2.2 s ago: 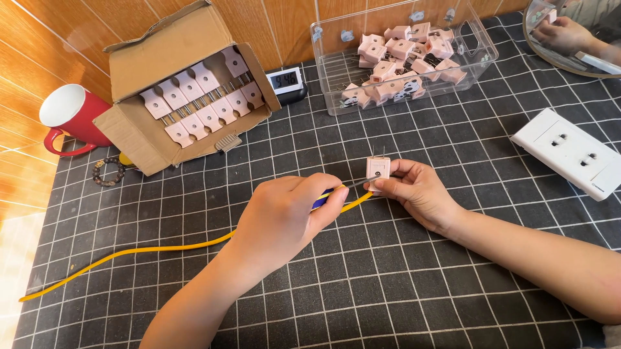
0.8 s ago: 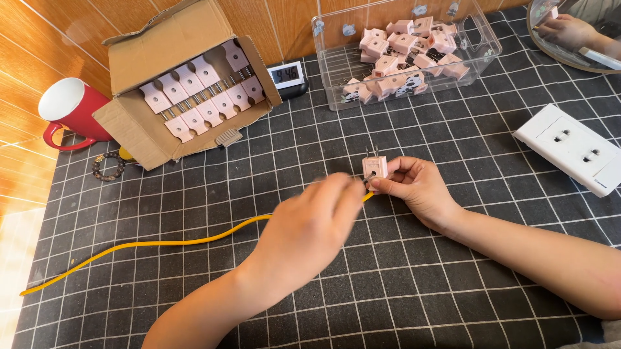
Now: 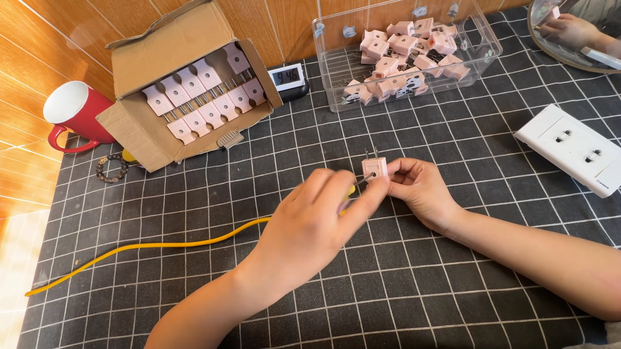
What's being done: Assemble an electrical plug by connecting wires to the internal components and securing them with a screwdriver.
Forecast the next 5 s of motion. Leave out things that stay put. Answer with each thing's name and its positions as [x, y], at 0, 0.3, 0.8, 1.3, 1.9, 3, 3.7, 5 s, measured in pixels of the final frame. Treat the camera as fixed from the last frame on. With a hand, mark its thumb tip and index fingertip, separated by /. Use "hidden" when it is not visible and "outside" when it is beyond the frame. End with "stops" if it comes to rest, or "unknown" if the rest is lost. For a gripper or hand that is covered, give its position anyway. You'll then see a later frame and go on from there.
pink plug with yellow cable: [375, 171] [375, 170] [377, 168] [376, 169] [375, 168] [396, 147] [393, 152] [381, 186]
yellow-handled screwdriver: [352, 188] [355, 189] [355, 186] [349, 185] [343, 183] [347, 171] [352, 174] [307, 160]
left hand: [340, 192]/[381, 176] [343, 190]/[384, 178] [354, 193]/[356, 156] [354, 196]/[376, 195] [352, 190]/[337, 161] [345, 180]/[352, 168] [343, 184]/[348, 169] [375, 206]/[365, 172]
right hand: [378, 184]/[380, 176] [376, 185]/[378, 175] [377, 181]/[380, 176] [377, 181]/[377, 175] [377, 179]/[379, 176] [391, 161]/[402, 156] [389, 164]/[397, 161] [383, 184]/[371, 177]

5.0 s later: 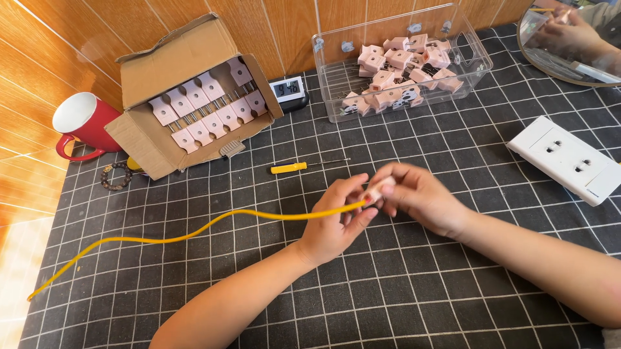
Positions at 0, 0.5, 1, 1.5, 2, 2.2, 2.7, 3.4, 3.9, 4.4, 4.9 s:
pink plug with yellow cable: [378, 190] [366, 197] [366, 200] [352, 192] [371, 190] [364, 191] [363, 197] stops
white power socket: [566, 159] [566, 159] [557, 158] [375, 202] stops
left hand: [373, 209]/[363, 176] [365, 201]/[363, 185] [369, 204]/[365, 192] [364, 196]/[355, 184] [380, 199]/[368, 188] [372, 201]/[364, 185] [367, 230]/[359, 169] stops
right hand: [381, 188]/[370, 182] [394, 215]/[395, 166] [538, 182]/[573, 153] [386, 231]/[377, 174] [385, 233]/[376, 178] [385, 231]/[375, 178] [386, 232]/[376, 164] [385, 229]/[373, 173] [389, 229]/[376, 167] [388, 229]/[379, 163] [388, 229]/[379, 161]

